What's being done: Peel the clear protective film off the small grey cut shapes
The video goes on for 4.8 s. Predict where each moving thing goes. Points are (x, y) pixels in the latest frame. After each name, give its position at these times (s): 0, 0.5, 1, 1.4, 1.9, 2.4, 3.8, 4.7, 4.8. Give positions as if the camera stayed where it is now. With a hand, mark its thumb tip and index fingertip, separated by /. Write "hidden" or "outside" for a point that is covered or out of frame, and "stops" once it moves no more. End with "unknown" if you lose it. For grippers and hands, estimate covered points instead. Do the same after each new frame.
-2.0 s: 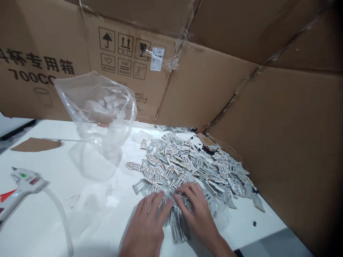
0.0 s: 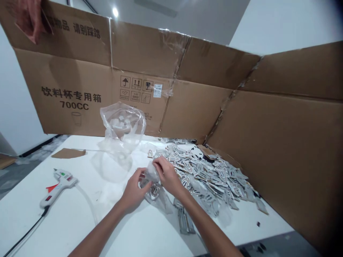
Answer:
clear protective film piece: (165, 203) (165, 203) (160, 199) (153, 182) (160, 179) (154, 175) hidden hidden hidden
clear protective film piece: hidden hidden hidden hidden hidden hidden (195, 204) (180, 186) (180, 180)
left hand: (151, 181)/(150, 172) (155, 191)/(155, 183) (157, 191)/(158, 196) (149, 172)/(151, 177) (157, 182)/(156, 180) (150, 173)/(149, 182) (153, 190)/(155, 187) (165, 206)/(166, 202) (164, 202)/(165, 199)
right hand: (155, 164)/(152, 167) (248, 245)/outside unknown

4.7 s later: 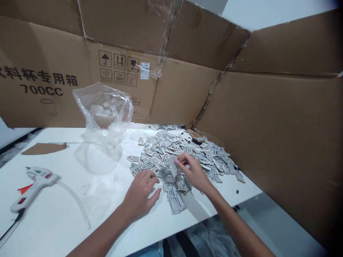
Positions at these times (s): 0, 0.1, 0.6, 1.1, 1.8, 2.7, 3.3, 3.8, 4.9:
clear protective film piece: (173, 168) (172, 162) (152, 186) (149, 189) (159, 165) hidden hidden hidden hidden
clear protective film piece: (210, 189) (210, 189) (210, 189) (210, 189) (210, 189) (210, 189) (233, 204) hidden hidden
clear protective film piece: hidden hidden hidden hidden hidden hidden hidden (202, 173) (189, 164)
left hand: (158, 188)/(159, 185) (157, 186)/(158, 183) (148, 173)/(151, 176) (145, 172)/(146, 176) (142, 169)/(144, 174) (148, 177)/(148, 180) (149, 180)/(149, 183) (148, 177)/(147, 181) (148, 177)/(147, 181)
right hand: (176, 158)/(180, 163) (172, 157)/(176, 161) (152, 180)/(150, 174) (156, 194)/(156, 198) (168, 154)/(167, 157) (212, 188)/(215, 188) (234, 201)/(232, 199) (208, 174)/(209, 174) (195, 156)/(196, 160)

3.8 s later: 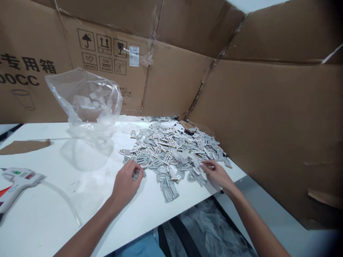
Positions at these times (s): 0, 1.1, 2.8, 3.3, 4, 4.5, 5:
clear protective film piece: (195, 162) (183, 154) (211, 141) hidden hidden hidden hidden
clear protective film piece: hidden hidden hidden (209, 174) (207, 141) hidden hidden
right hand: (200, 163)/(201, 163) (188, 146)/(189, 150) (233, 127)/(232, 128) (207, 178)/(209, 169) (215, 140)/(212, 137) unknown

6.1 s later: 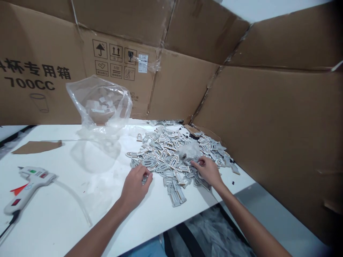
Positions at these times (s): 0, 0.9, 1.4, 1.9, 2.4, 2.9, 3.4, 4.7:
clear protective film piece: (190, 151) (186, 147) (186, 146) (197, 144) (205, 146) (230, 135) hidden hidden
right hand: (191, 160)/(198, 163) (206, 139)/(207, 141) (193, 149)/(197, 154) (213, 128)/(212, 128) (226, 131)/(224, 130) (258, 126)/(256, 123) (228, 172)/(240, 181) (186, 140)/(186, 143)

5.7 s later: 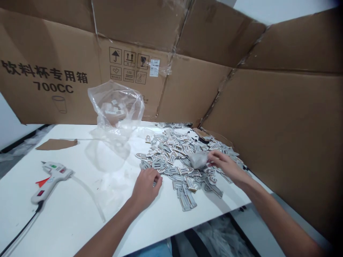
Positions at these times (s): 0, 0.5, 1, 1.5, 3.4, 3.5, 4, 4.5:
right hand: (208, 151)/(210, 158) (202, 150)/(204, 155) (198, 155)/(199, 154) (181, 157)/(184, 158) unknown

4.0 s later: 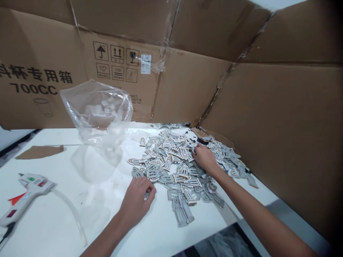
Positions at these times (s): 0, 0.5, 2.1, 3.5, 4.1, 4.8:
clear protective film piece: hidden hidden hidden (185, 177) (177, 169) hidden
right hand: (190, 153)/(194, 153) (196, 145)/(198, 145) (225, 197)/(229, 202) (188, 181)/(193, 177) (188, 172)/(185, 172) (190, 179)/(194, 187)

